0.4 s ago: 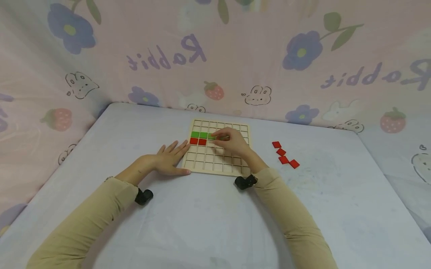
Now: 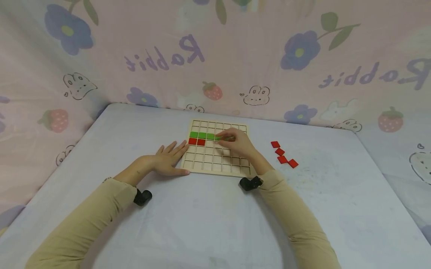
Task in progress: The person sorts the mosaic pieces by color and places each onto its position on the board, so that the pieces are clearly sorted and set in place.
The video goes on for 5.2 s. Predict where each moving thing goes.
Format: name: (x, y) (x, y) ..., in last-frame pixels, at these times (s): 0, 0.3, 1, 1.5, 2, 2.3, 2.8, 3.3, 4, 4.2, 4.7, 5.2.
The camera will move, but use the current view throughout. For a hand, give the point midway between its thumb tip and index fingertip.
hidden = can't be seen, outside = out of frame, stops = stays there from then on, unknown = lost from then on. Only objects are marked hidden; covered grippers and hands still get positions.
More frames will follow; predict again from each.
red square mosaic tile: (275, 144) (275, 144) (275, 144) (275, 144) (275, 144) (275, 144) (275, 144) (274, 146) (271, 147) (269, 146) (260, 142) (251, 138)
right hand: (220, 139) (228, 138) (243, 140) (255, 141) (265, 141) (268, 142) (271, 144) (275, 146) (273, 147) (271, 146) (263, 142) (254, 139)

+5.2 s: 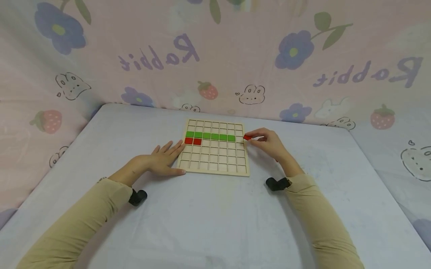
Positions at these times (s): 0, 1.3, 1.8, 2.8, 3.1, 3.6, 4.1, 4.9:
red square mosaic tile: (247, 137) (223, 135) (216, 136) (208, 142) stops
right hand: (250, 138) (225, 135) (217, 137) (210, 142) (209, 143) (208, 143) (214, 141) (228, 141)

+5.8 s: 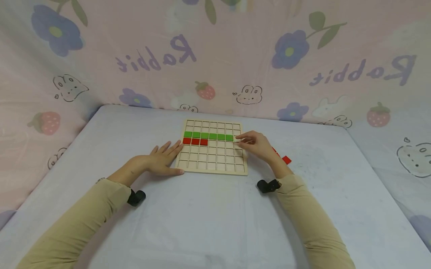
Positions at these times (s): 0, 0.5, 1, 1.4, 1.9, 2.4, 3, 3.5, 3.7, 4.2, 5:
red square mosaic tile: (275, 150) hidden hidden hidden hidden (270, 150) (269, 151) (268, 152) (267, 152) (266, 150) (260, 143)
right hand: (239, 141) (249, 142) (256, 143) (263, 145) (267, 147) (271, 151) (270, 152) (269, 152) (269, 152) (268, 150) (262, 143)

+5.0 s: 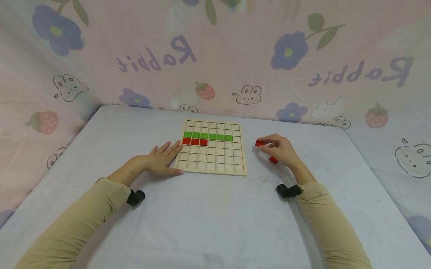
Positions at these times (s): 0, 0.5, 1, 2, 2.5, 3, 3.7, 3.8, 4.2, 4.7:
red square mosaic tile: (259, 143) (252, 141) (244, 139) (230, 137) (224, 136) (218, 137) (214, 142) stops
right hand: (261, 144) (255, 141) (246, 140) (231, 138) (224, 137) (218, 139) (215, 144) stops

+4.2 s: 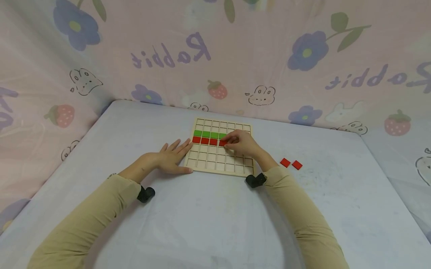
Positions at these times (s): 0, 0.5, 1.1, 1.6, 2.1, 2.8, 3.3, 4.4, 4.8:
right hand: (225, 144) (227, 143) (235, 142) (242, 142) (250, 144) (257, 146) (263, 147) (280, 152) (283, 156)

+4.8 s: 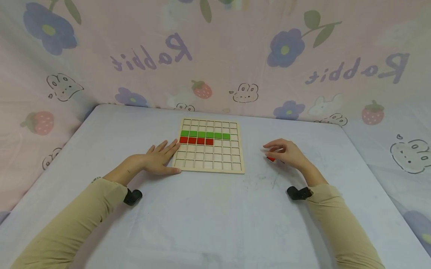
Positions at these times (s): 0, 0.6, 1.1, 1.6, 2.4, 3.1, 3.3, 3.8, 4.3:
red square mosaic tile: (271, 158) (271, 157) (272, 157) (271, 156) (267, 150) (255, 144) (253, 143) (246, 140) (237, 139)
right hand: (268, 151) (274, 158) (273, 159) (272, 157) (267, 150) (258, 144) (255, 143) (248, 141) (238, 140)

